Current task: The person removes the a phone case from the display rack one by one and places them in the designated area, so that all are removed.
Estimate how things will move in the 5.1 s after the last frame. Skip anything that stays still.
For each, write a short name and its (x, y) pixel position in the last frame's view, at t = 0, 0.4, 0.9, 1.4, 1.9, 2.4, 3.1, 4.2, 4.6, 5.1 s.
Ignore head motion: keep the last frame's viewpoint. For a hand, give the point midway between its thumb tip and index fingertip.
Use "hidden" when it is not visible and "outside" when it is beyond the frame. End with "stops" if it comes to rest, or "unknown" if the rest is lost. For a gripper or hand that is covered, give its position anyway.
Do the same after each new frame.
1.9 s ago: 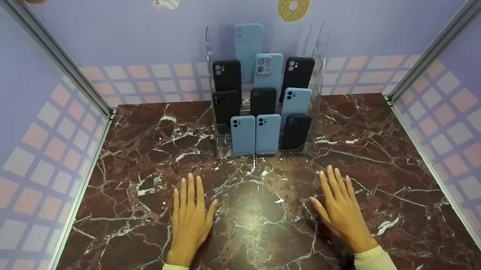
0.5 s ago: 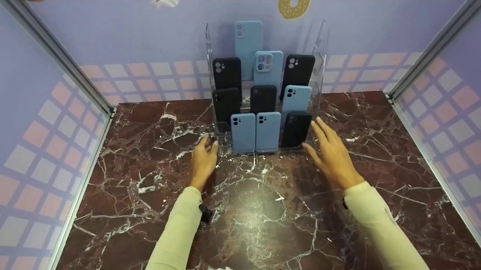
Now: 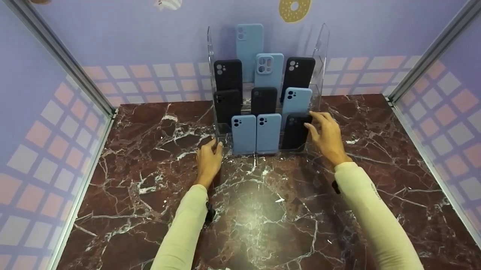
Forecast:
black phone case: (296, 131) (296, 132) (298, 130) (301, 127) (273, 159) (252, 180) (237, 184) (234, 186) stops
right hand: (305, 115) (305, 115) (309, 114) (315, 109) (283, 138) (258, 155) (243, 158) (239, 160) (242, 158) (257, 136)

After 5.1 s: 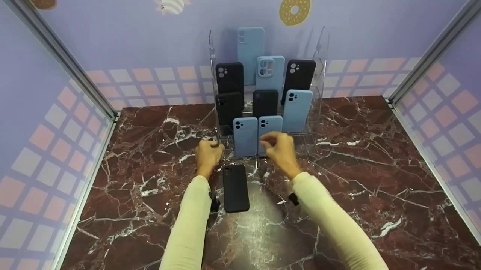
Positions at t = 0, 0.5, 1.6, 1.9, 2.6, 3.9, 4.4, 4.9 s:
light blue phone case: (269, 129) (269, 136) (270, 135) (273, 130) (278, 129) (266, 180) (262, 184) (260, 185)
right hand: (259, 138) (278, 119) (278, 115) (282, 110) (290, 109) (271, 154) (266, 157) (263, 159)

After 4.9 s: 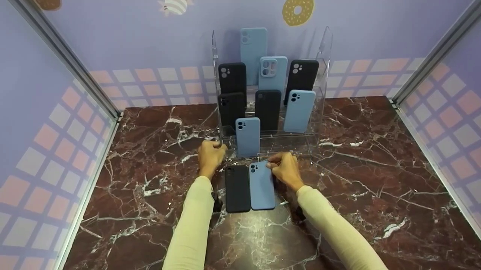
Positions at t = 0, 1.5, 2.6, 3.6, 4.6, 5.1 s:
light blue phone case: (248, 137) (248, 137) (248, 139) (256, 128) (288, 160) (290, 176)
right hand: (265, 159) (261, 126) (254, 119) (267, 110) (297, 136) (297, 151)

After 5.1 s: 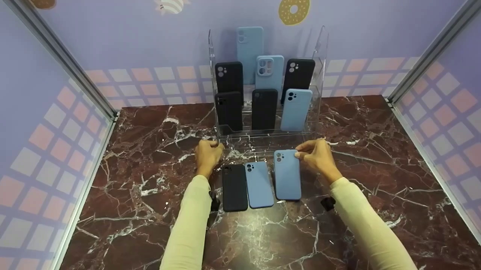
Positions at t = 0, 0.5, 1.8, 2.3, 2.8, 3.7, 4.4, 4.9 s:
black phone case: (234, 187) (234, 187) (225, 187) (218, 188) stops
light blue phone case: (259, 184) (259, 184) (248, 184) (240, 185) (235, 186) stops
light blue phone case: (287, 175) (285, 181) (272, 181) (263, 182) (258, 183) stops
right hand: (294, 149) (289, 155) (275, 156) (266, 156) (261, 157) (267, 144) (303, 97) (306, 89)

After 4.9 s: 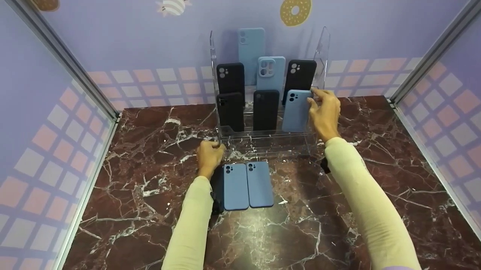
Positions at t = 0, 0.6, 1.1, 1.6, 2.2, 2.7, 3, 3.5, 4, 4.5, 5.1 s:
light blue phone case: (297, 111) (297, 112) (303, 103) (310, 104) (304, 139) (296, 166) (293, 175) (290, 178) (289, 178) (286, 179) (285, 180)
right hand: (308, 90) (308, 93) (317, 86) (329, 89) (319, 119) (304, 143) (299, 149) (294, 152) (291, 152) (288, 153) (285, 154)

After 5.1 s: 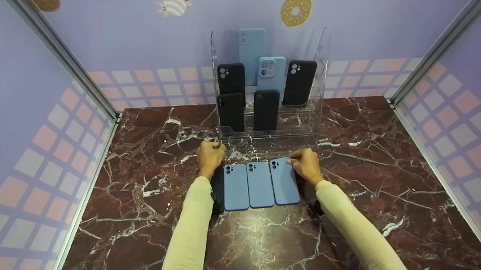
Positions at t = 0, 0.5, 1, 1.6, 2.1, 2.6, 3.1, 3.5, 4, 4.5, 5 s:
black phone case: (266, 110) (266, 110) (266, 110) (266, 110) (266, 110) (266, 111) (266, 112) (270, 106) (280, 106) (299, 132) (310, 153)
right hand: (286, 155) (286, 155) (286, 147) (279, 111) (272, 91) (273, 92) (276, 93) (281, 85) (293, 86) (309, 108) (317, 129)

